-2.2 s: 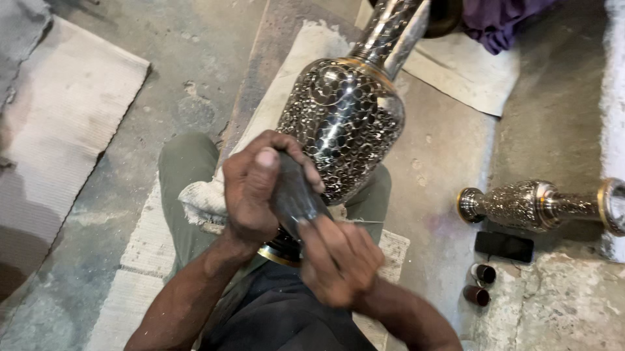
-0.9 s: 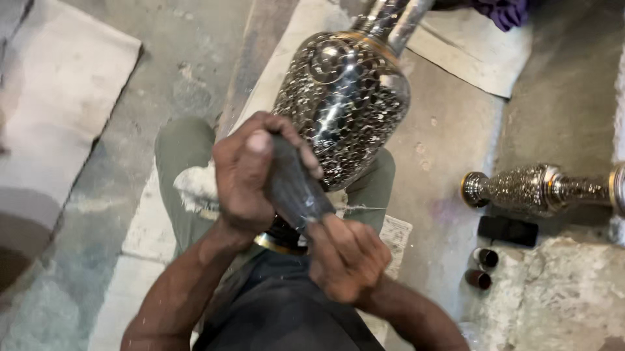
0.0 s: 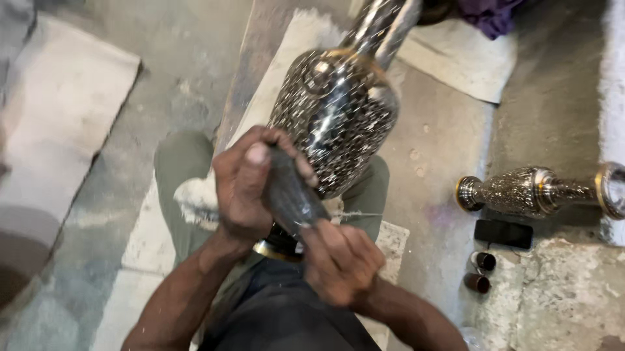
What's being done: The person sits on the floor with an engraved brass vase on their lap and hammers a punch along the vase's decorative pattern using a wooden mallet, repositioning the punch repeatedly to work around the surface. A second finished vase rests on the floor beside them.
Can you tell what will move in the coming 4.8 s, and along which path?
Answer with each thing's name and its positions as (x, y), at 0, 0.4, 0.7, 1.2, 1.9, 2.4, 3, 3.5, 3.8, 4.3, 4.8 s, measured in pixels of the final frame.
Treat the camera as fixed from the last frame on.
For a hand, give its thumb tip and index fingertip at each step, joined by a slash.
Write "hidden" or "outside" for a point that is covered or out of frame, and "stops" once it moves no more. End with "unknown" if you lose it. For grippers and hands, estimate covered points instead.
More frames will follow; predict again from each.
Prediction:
dark sharpening stone: (292, 193) (297, 202) (289, 193) (293, 190) (291, 185) (288, 186) (284, 180) (285, 178) (290, 185) (291, 186) (284, 186)
left hand: (254, 151)/(289, 151) (261, 151)/(294, 158) (255, 147)/(293, 152) (259, 139)/(292, 146) (257, 136)/(289, 142) (256, 143)/(291, 147) (256, 139)/(288, 144) (257, 133)/(290, 140) (259, 136)/(289, 142) (258, 137)/(290, 144) (241, 132)/(278, 138)
right hand: (307, 243)/(305, 226) (321, 243)/(318, 228) (315, 237)/(307, 220) (314, 240)/(312, 220) (309, 236)/(304, 211) (310, 233)/(305, 212) (306, 226)/(302, 208) (309, 222)/(305, 205) (314, 235)/(309, 216) (314, 238)/(309, 216) (308, 233)/(305, 216)

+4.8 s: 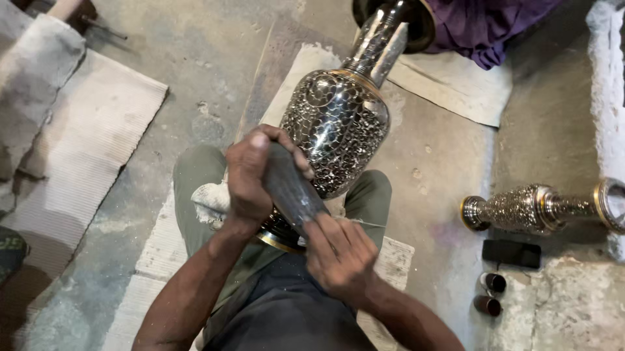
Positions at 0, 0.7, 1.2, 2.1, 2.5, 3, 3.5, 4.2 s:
small engraving punch: hidden (368, 251) (244, 298) (259, 122) (288, 102) (358, 136) (355, 134) (342, 137)
wooden mallet stick: hidden hidden hidden (362, 300) (512, 230) (474, 126) (518, 148) (417, 163)
left hand: (255, 139)/(287, 147) (136, 296)/(125, 307) (210, 322)/(232, 325) (279, 144)/(278, 133) (309, 131)/(306, 119) (343, 154)/(364, 129) (337, 151)/(362, 124) (333, 151)/(345, 137)
right hand: (313, 238)/(311, 220) (353, 231)/(358, 228) (251, 333)/(239, 336) (357, 292)/(358, 306) (444, 229)/(441, 220) (432, 217)/(443, 197) (437, 202)/(445, 202) (416, 180)/(420, 176)

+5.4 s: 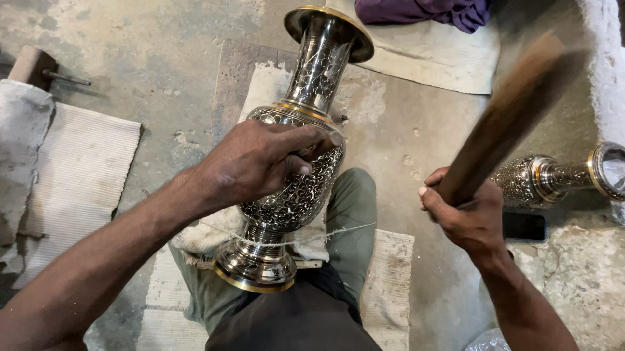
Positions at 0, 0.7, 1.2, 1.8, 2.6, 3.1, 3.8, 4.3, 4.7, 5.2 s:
small engraving punch: (320, 148) (321, 149) (322, 148) (322, 147) (293, 146) (314, 163) (313, 159) (314, 160) stops
wooden mallet stick: (503, 122) (497, 131) (415, 171) (445, 138) (426, 158) (438, 140) (378, 156) (413, 152) (411, 148) (369, 155)
left hand: (310, 170)/(332, 140) (311, 163)/(332, 143) (309, 164)/(331, 139) (309, 163)/(335, 139) (302, 166)/(303, 145) (306, 180)/(323, 155) (307, 179)/(323, 155) (308, 177)/(321, 155) (305, 179)/(321, 159) (303, 170)/(327, 158)
right hand: (430, 189)/(435, 183) (438, 189)/(444, 186) (436, 188)/(441, 189) (434, 191)/(445, 185) (403, 215)/(411, 203) (408, 201)/(418, 199) (403, 186)/(414, 187) (400, 182)/(405, 183) (401, 178)/(409, 180) (408, 188)/(415, 183)

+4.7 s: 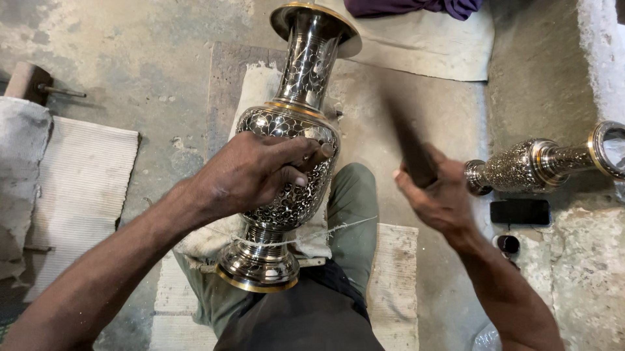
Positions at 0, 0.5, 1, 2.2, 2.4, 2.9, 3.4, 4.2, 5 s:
small engraving punch: (313, 159) (311, 162) (313, 160) (305, 146) (304, 145) (305, 143) (305, 145) (308, 148) (307, 130)
wooden mallet stick: (408, 139) (366, 149) (377, 154) (408, 124) (397, 133) (515, 89) (390, 145) (392, 143) (457, 85)
left hand: (303, 177)/(318, 156) (301, 168)/(324, 155) (301, 166)/(324, 152) (305, 166)/(314, 138) (305, 168)/(311, 135) (303, 168)/(311, 134) (303, 166)/(313, 137) (304, 162)/(318, 135) (306, 159)/(309, 119)
right hand: (400, 170)/(408, 171) (408, 179)/(415, 174) (416, 179)/(423, 176) (416, 174)/(427, 174) (425, 168)/(434, 155) (434, 167)/(439, 163) (433, 165)/(440, 162) (443, 162)/(449, 159) (439, 156)/(449, 154)

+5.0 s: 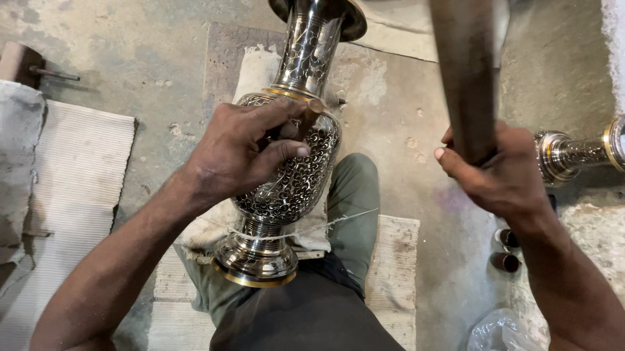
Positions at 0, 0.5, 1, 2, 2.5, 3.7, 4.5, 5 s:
small engraving punch: (307, 120) (316, 127) (317, 123) (324, 129) (327, 128) (321, 116) (326, 117) (328, 120)
wooden mallet stick: (467, 73) (377, 141) (452, 131) (427, 131) (438, 104) (407, 124) (488, 79) (402, 107)
left hand: (306, 151)/(310, 109) (311, 148)/(329, 115) (306, 143)/(326, 115) (305, 141)/(334, 118) (306, 140)/(336, 116) (312, 141)/(327, 107) (310, 138)/(327, 109) (316, 141)/(340, 108)
right hand: (444, 149)/(456, 146) (418, 177)/(429, 168) (436, 155)/(442, 154) (431, 149)/(439, 154) (433, 157)/(445, 153) (434, 162)/(441, 154) (439, 156)/(449, 159) (431, 153)/(444, 138)

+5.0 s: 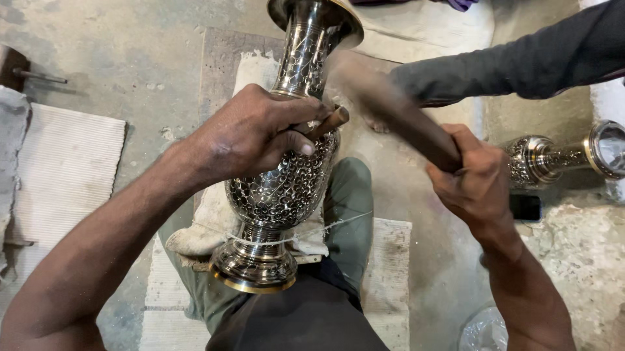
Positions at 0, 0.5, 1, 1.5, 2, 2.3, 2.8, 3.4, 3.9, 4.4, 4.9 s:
small engraving punch: (326, 125) (328, 125) (323, 108) (319, 99) (326, 111) (327, 108) (329, 108) (335, 111) (339, 111) (340, 104) (311, 96)
wooden mallet stick: (395, 112) (426, 120) (403, 114) (406, 124) (409, 131) (499, 79) (454, 127) (468, 84) (447, 93) (467, 78) (450, 82)
left hand: (314, 146)/(338, 113) (312, 143)/(334, 115) (316, 132)/(331, 102) (312, 124)/(319, 98) (318, 134)/(336, 105) (320, 133)/(325, 106) (322, 133)/(326, 104) (321, 126)/(336, 101) (328, 124)/(338, 106) (323, 122)/(329, 101) (306, 124)/(314, 83)
right hand: (424, 157)/(437, 142) (420, 151)/(425, 124) (426, 154)/(435, 122) (435, 170)/(439, 144) (427, 179)/(434, 155) (433, 157)/(441, 144) (431, 155)/(440, 144) (435, 148)/(449, 145) (448, 152)/(458, 144) (447, 152)/(455, 136) (439, 158)/(459, 147)

